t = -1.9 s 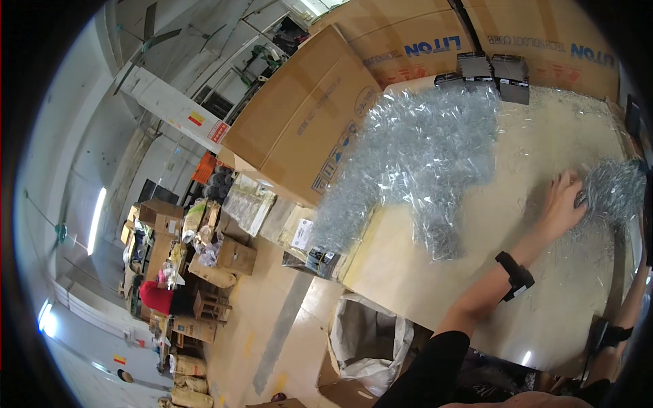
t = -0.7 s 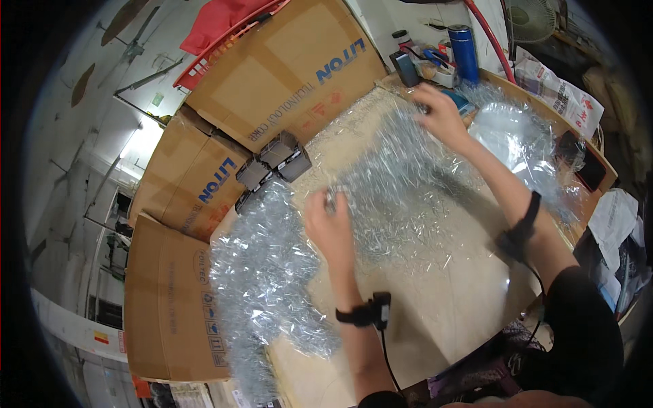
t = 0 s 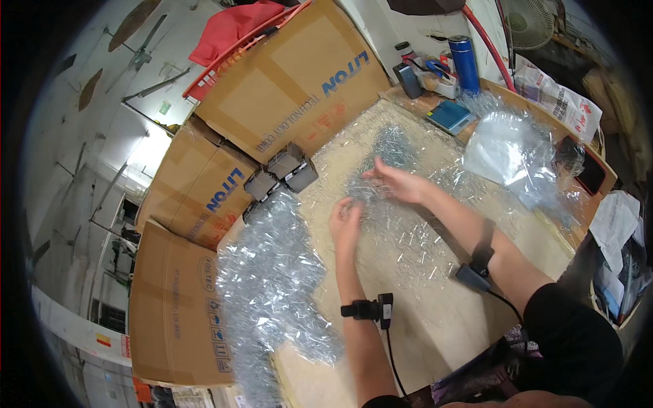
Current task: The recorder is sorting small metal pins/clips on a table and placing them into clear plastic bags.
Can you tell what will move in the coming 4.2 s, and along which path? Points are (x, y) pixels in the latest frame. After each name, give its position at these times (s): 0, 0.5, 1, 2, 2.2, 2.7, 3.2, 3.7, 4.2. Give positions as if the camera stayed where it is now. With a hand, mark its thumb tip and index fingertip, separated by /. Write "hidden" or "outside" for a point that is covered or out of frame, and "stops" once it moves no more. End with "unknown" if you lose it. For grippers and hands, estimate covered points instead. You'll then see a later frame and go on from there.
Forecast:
tangled clump of metal pins: (384, 168) (368, 151) (371, 159) (381, 154) stops
left hand: (349, 208)/(343, 202) (369, 218)/(358, 216) (339, 206)/(340, 202) (385, 243)/(375, 231) (357, 233)/(348, 225) (375, 243)/(361, 231) (371, 227)/(365, 221) (364, 231)/(359, 227) (338, 228)/(330, 223)
right hand: (371, 156)/(353, 180) (366, 175)/(378, 170) (382, 150)/(362, 161) (371, 212)/(381, 208) (372, 191)/(370, 192) (385, 202)/(384, 189) (391, 180)/(384, 171) (372, 182)/(371, 181) (364, 181)/(366, 185)

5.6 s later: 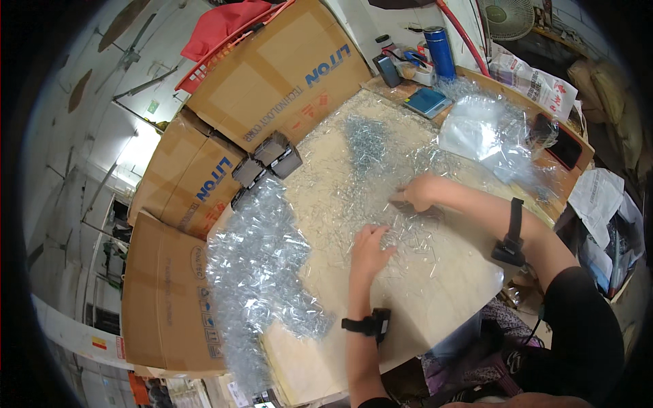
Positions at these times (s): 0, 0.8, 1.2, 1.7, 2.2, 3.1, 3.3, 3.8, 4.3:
small clear plastic bag: hidden hidden hidden hidden (442, 225) (443, 242) (433, 277) (468, 341) (485, 359)
left hand: (386, 245)/(382, 229) (348, 242)/(343, 231) (391, 265)/(390, 249) (359, 252)/(355, 247) (412, 286)/(401, 264) (364, 259)/(357, 250) (421, 287)/(414, 277) (449, 339)/(443, 330) (472, 363)/(466, 367)
right hand: (419, 205)/(397, 201) (396, 166)/(391, 157) (421, 243)/(402, 228) (474, 196)/(473, 195) (439, 224)/(439, 221) (444, 235)/(438, 238) (447, 268)/(439, 274) (465, 328)/(462, 328) (485, 350)/(487, 343)

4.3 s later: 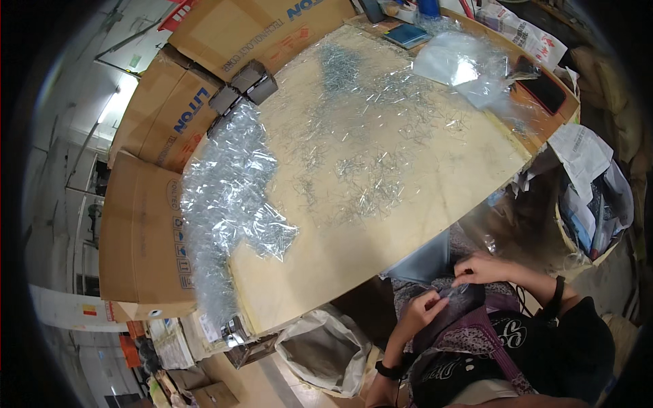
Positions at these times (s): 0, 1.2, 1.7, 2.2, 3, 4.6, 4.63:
small clear plastic bag: (456, 296) (446, 292) (447, 287) (447, 284) (448, 286) stops
left hand: (443, 299)/(436, 303) (436, 288)/(434, 283) (439, 293)/(437, 289) stops
right hand: (457, 286)/(459, 279) (407, 209)/(399, 190) (429, 236)/(412, 229) (440, 228)/(410, 225) (458, 281)/(453, 270) (455, 293)/(450, 281) (455, 292)/(449, 281)

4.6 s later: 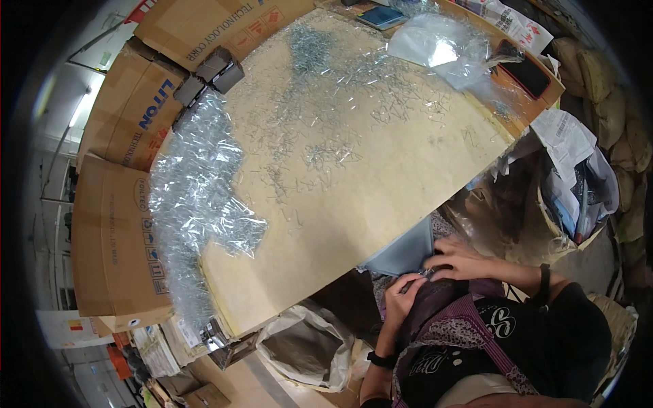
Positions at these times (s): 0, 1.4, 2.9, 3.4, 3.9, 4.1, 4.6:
small clear plastic bag: (431, 276) (322, 244) (250, 232) (253, 243) stops
small clear plastic bag: hidden hidden hidden (479, 89) (409, 176) (385, 190) (390, 190)
left hand: (421, 281)/(420, 277) (344, 241)/(329, 226) (266, 241)/(233, 236) (298, 257)/(273, 250) (395, 227)/(363, 202) (388, 213)/(373, 183) (374, 210)/(375, 211)
right hand: (435, 280)/(429, 268) (348, 237)/(328, 220) (474, 102)/(472, 90) (478, 105)/(475, 98) (413, 188)/(406, 181) (399, 212)/(390, 208) (420, 183)/(405, 172)

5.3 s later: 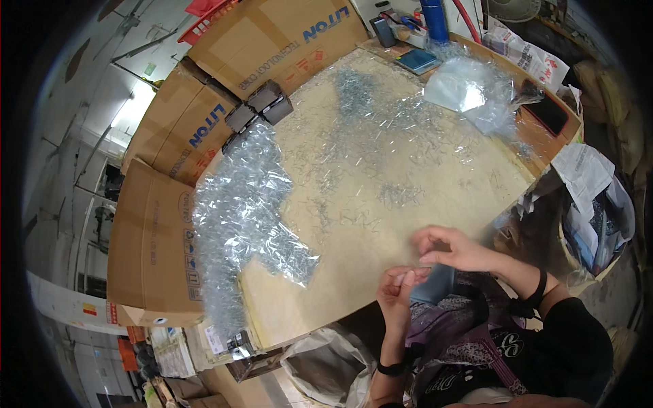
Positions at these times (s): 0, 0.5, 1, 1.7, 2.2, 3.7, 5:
small clear plastic bag: (426, 265) (461, 312) (451, 305) (455, 311) (454, 316) (455, 310) (456, 316)
left hand: (411, 273)/(408, 265) (446, 306)/(445, 307) (438, 309)/(433, 307) (443, 310)/(442, 306) (446, 320)/(445, 316) (444, 314)/(443, 310) (450, 324)/(450, 320)
right hand: (425, 261)/(414, 243) (458, 299)/(458, 298) (454, 282)/(461, 271) (399, 228)/(382, 208) (431, 308)/(409, 276) (383, 244)/(366, 237) (465, 316)/(456, 316)

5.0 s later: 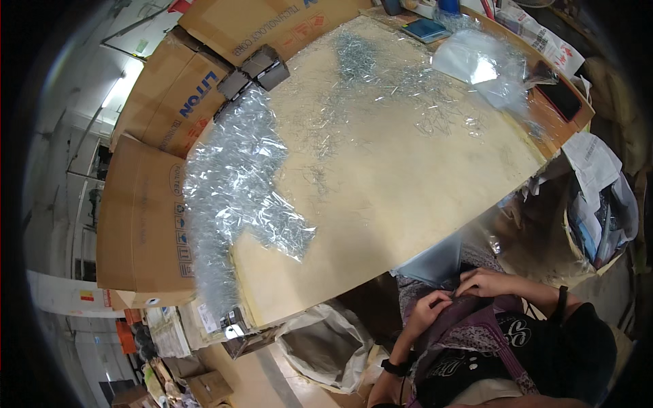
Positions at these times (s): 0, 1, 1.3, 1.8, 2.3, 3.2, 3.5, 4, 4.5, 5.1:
small clear plastic bag: (455, 296) (305, 250) stops
small clear plastic bag: hidden (451, 212) (417, 267) (443, 288) (454, 290) (457, 291) (456, 290) (456, 292) (461, 295) (457, 285)
left hand: (449, 304)/(449, 300) (373, 264)/(360, 246) (414, 271)/(409, 251) (425, 278)/(423, 275) (441, 297)/(437, 298) (447, 289)/(446, 284) (445, 290)/(444, 284) (446, 294)/(444, 288) (450, 300)/(450, 295) (447, 296)/(448, 292)
right hand: (465, 297)/(456, 296) (466, 206)/(455, 201) (445, 268)/(436, 265) (445, 275)/(439, 268) (463, 288)/(466, 280) (328, 204)/(313, 181) (399, 200)/(376, 204) (416, 254)/(402, 233) (433, 251)/(411, 245) (471, 261)/(458, 254)

